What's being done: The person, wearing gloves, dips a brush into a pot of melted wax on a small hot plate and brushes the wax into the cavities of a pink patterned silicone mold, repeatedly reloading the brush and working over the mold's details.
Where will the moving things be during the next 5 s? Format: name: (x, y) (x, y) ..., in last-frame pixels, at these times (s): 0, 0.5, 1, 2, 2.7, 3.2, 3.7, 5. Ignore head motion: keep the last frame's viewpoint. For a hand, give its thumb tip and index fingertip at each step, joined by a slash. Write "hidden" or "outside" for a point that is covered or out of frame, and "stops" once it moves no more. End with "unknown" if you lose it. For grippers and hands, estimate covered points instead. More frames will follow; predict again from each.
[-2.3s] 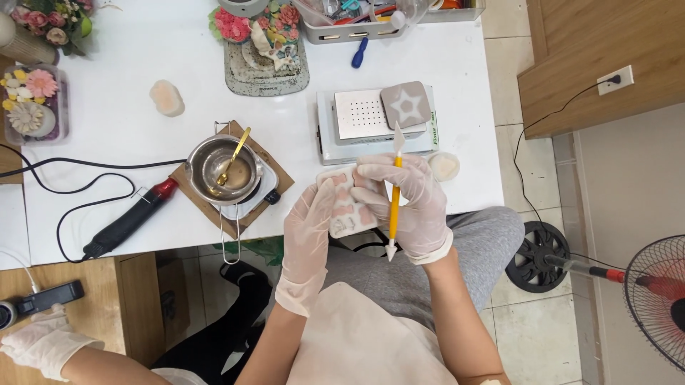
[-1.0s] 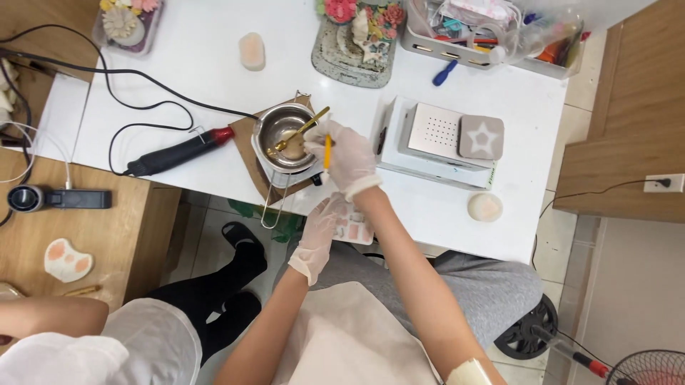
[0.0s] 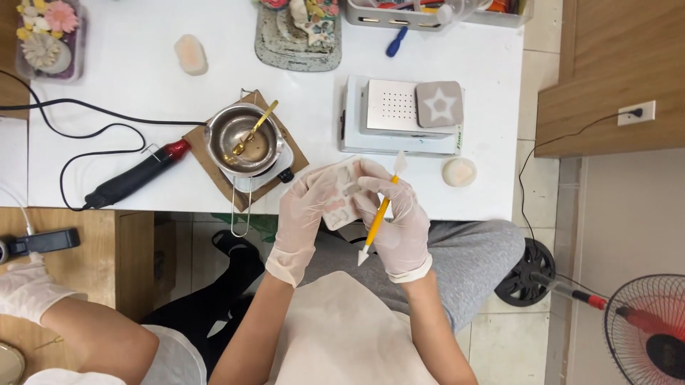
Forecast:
white silicone mold with pink-filled cavities: (337, 194) (361, 203) (355, 185) (311, 182) (308, 185) (269, 185) (211, 177) (299, 189)
yellow double-ended tool with white tips: (381, 211) (394, 208) (424, 212) (375, 187) (350, 198) (300, 177) (354, 145) (343, 196)
left hand: (329, 176)/(337, 171) (350, 177)/(357, 173) (336, 165)/(343, 163) (282, 159)/(295, 154) (283, 156)/(299, 160) (240, 163)/(261, 167) (175, 163)/(193, 164) (280, 163)/(292, 158)
right hand: (359, 195)/(366, 182) (371, 194)/(380, 176) (415, 193)/(408, 153) (336, 167)/(339, 175) (325, 177)/(330, 181) (275, 171)/(275, 169) (325, 132)/(314, 131) (312, 175)/(317, 175)

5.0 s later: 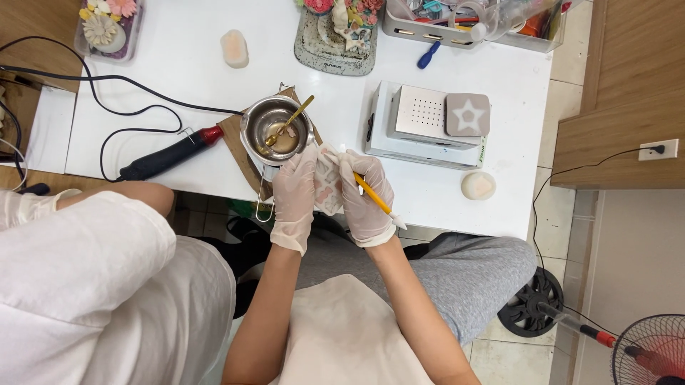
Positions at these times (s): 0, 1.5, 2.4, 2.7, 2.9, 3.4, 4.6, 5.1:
white silicone mold with pink-filled cavities: (326, 181) (332, 182) (301, 180) (300, 178) (298, 179) (300, 176) (300, 182) (301, 183)
yellow double-ended tool with white tips: (368, 190) (368, 189) (333, 173) (330, 171) (328, 170) (332, 163) (328, 174) (330, 170)
left hand: (311, 155)/(321, 152) (319, 148)/(333, 157) (291, 149)/(299, 154) (287, 148)/(295, 152) (288, 148)/(296, 151) (289, 147)/(295, 151) (292, 150)/(295, 156) (293, 151)/(294, 159)
right hand: (342, 167)/(346, 169) (340, 170)/(343, 165) (307, 161)/(309, 163) (306, 159)/(309, 160) (304, 160)/(308, 160) (307, 151)/(311, 159) (305, 162)/(311, 167) (307, 159)/(315, 167)

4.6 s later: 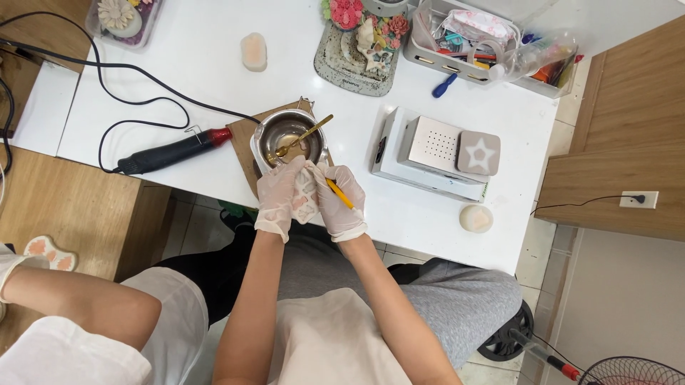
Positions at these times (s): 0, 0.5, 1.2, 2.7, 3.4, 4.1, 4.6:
white silicone mold with pink-filled cavities: (305, 192) (306, 194) (305, 185) (306, 174) (359, 185) (399, 189) (434, 194)
yellow double-ended tool with white tips: (335, 189) (338, 186) (345, 161) (372, 169) (399, 213) (427, 228) (450, 231)
left hand: (302, 159)/(303, 164) (302, 160)/(302, 167) (296, 153)/(301, 160) (282, 152)/(288, 151) (340, 159)/(343, 171) (379, 179)/(378, 186) (407, 193)/(412, 194)
right hand: (314, 174)/(319, 180) (316, 171)/(323, 180) (317, 153)/(323, 163) (346, 152)/(348, 160) (378, 185)/(378, 184) (415, 197)/(416, 197) (442, 198)/(441, 198)

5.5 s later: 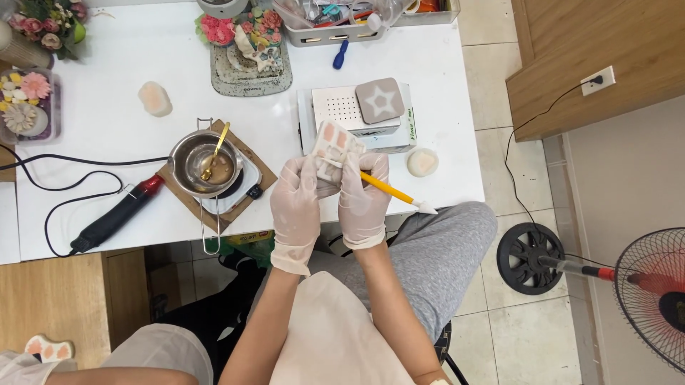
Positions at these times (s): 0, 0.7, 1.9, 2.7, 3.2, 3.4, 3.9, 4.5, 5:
white silicone mold with pink-filled cavities: (334, 156) (334, 158) (328, 168) (313, 163) (311, 162) (309, 162) (307, 163) (306, 160) (300, 160)
yellow double-ended tool with white tips: (380, 185) (377, 182) (366, 154) (354, 146) (353, 148) (351, 149) (342, 154) (337, 160) (329, 164)
left hand: (311, 161)/(322, 165) (312, 167)/(320, 170) (311, 168)/(322, 165) (297, 159)/(302, 150) (289, 157)/(300, 149) (289, 158)/(298, 149) (290, 160)/(297, 149) (287, 160)/(294, 151) (291, 160)/(289, 152)
right hand: (349, 160)/(353, 173) (352, 157)/(354, 174) (336, 148)/(344, 157) (320, 142)/(325, 159) (319, 145)/(323, 159) (317, 145)/(323, 159) (313, 146)/(318, 159) (307, 156)/(316, 167) (291, 162)/(303, 170)

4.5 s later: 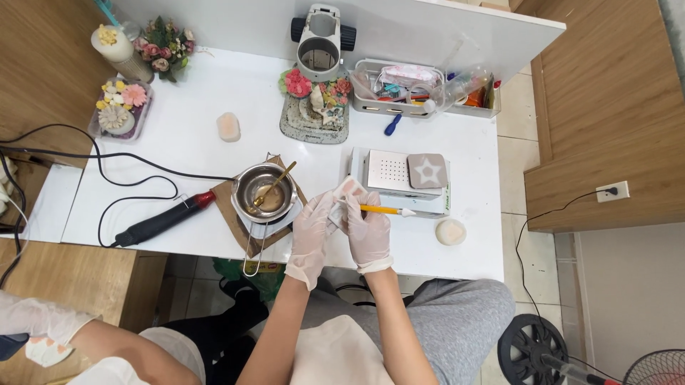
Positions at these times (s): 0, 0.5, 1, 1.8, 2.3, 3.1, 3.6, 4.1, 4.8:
white silicone mold with pink-filled cavities: (345, 203) (339, 202) (324, 201) (307, 199) (310, 197) (286, 200) (290, 202) (291, 204) (297, 204)
yellow double-ended tool with white tips: (374, 209) (366, 211) (353, 208) (357, 216) (360, 207) (327, 208) (329, 210) (332, 210) (340, 210)
left hand: (327, 200)/(334, 194) (329, 201)/(328, 193) (316, 196)/(318, 190) (295, 195)/(297, 188) (293, 194)/(294, 185) (270, 201)/(272, 193) (261, 198)/(263, 187) (276, 195)/(279, 186) (284, 210)/(284, 192)
right hand: (349, 200)/(354, 211) (334, 202)/(341, 211) (323, 199)/(331, 207) (327, 198)/(322, 192) (326, 196)/(339, 195) (299, 200)/(310, 196) (300, 199)/(312, 199) (302, 201)/(314, 201) (310, 203)/(319, 198)

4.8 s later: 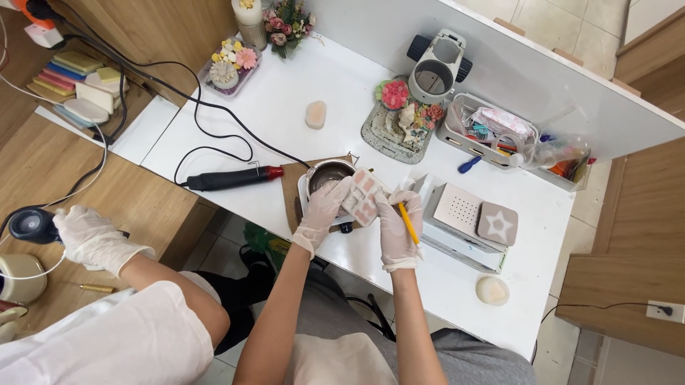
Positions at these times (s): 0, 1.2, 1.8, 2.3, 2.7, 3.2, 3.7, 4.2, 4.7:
white silicone mold with pink-filled cavities: (364, 197) (409, 223) (415, 243) (411, 241) (401, 240) (405, 241) (399, 240) (394, 237) (361, 218)
yellow double-ended tool with white tips: (407, 219) (485, 278) (473, 270) (471, 268) (475, 285) (467, 281) (445, 275) (449, 262) (398, 227)
left hand: (346, 197)/(351, 180) (377, 201)/(389, 197) (391, 218)/(398, 215) (389, 215)/(394, 201) (380, 215)/(382, 197) (379, 221)/(384, 194) (376, 225)/(376, 195) (367, 225)/(372, 198) (343, 204)/(345, 186)
right hand: (379, 202)/(392, 200) (456, 235)/(465, 245) (447, 232)/(451, 236) (443, 231)/(452, 234) (467, 241)/(472, 229) (431, 246)/(433, 250) (416, 243)/(421, 255) (416, 237)/(418, 246) (371, 213)/(368, 215)

